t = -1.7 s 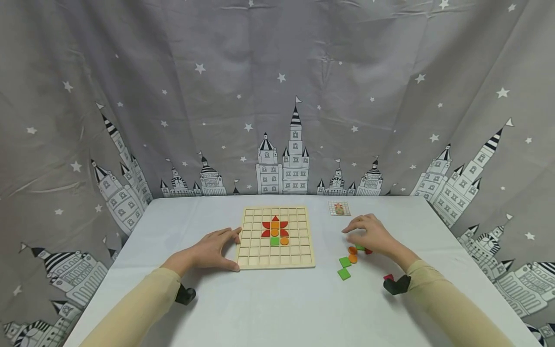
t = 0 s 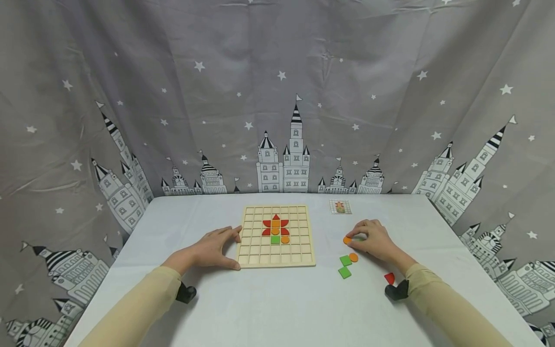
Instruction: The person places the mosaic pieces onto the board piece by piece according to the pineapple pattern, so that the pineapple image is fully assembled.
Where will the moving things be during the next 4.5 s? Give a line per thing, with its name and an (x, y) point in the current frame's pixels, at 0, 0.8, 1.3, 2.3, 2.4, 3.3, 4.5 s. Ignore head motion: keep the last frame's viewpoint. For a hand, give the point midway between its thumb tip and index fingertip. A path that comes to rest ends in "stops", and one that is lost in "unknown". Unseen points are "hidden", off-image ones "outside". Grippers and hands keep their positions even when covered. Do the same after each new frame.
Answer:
orange round mosaic piece: (347, 240) (330, 235) (291, 232) (265, 239) stops
right hand: (337, 240) (321, 234) (282, 232) (256, 239) (256, 239) (255, 239) (315, 231)

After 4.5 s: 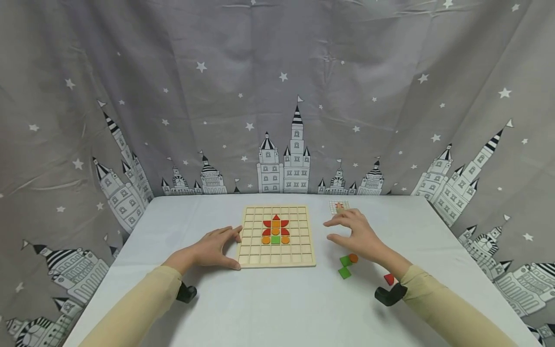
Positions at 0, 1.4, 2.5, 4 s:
orange round mosaic piece: (353, 258) (353, 257) (353, 258) (287, 247)
right hand: (316, 231) (344, 258) (343, 257) (276, 247)

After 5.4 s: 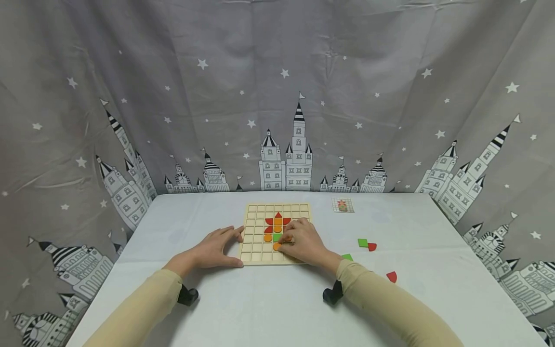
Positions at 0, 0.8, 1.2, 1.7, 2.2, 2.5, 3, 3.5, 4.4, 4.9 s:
green square mosaic piece: (362, 243) (362, 243) (362, 243) (362, 243) (362, 243) (361, 243) (360, 248) (359, 249) (321, 237) (295, 245)
right hand: (269, 245) (318, 228) (349, 227) (366, 237) (354, 242) (352, 243) (352, 248) (352, 249) (315, 238) (288, 245)

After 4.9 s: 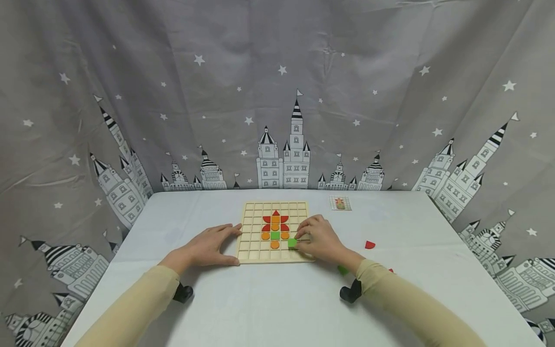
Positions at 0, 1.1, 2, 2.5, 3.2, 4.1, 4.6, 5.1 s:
green square mosaic piece: (345, 257) (345, 257) (345, 257) (345, 257) (345, 257) (345, 256) (341, 251) (294, 241)
right hand: (285, 243) (278, 244) (303, 229) (333, 239) (339, 255) (337, 255) (333, 251) (288, 241)

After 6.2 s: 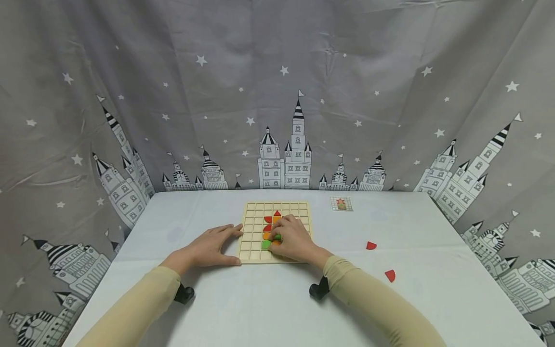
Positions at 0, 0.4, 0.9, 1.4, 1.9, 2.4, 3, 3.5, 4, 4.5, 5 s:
red quarter-circle mosaic piece: (371, 245) (371, 245) (371, 245) (371, 245) (372, 245) (370, 245) (370, 244) (369, 242) (368, 241) (367, 241) (332, 241)
right hand: (260, 244) (260, 244) (290, 224) (349, 239) (358, 245) (356, 245) (359, 244) (356, 243) (358, 241) (357, 241) (322, 242)

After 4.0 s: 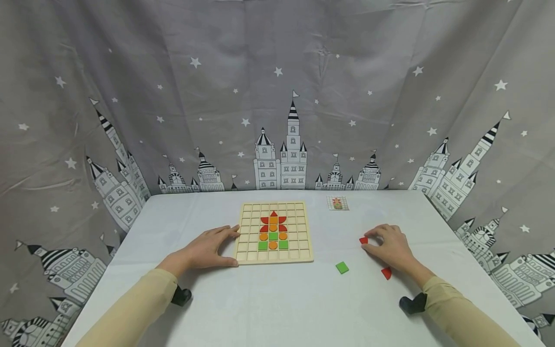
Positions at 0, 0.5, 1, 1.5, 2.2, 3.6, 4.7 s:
red quarter-circle mosaic piece: (363, 240) (363, 240) (328, 240) (286, 255) stops
right hand: (354, 240) (353, 240) (318, 241) (277, 255) (276, 254) (328, 259) (334, 267)

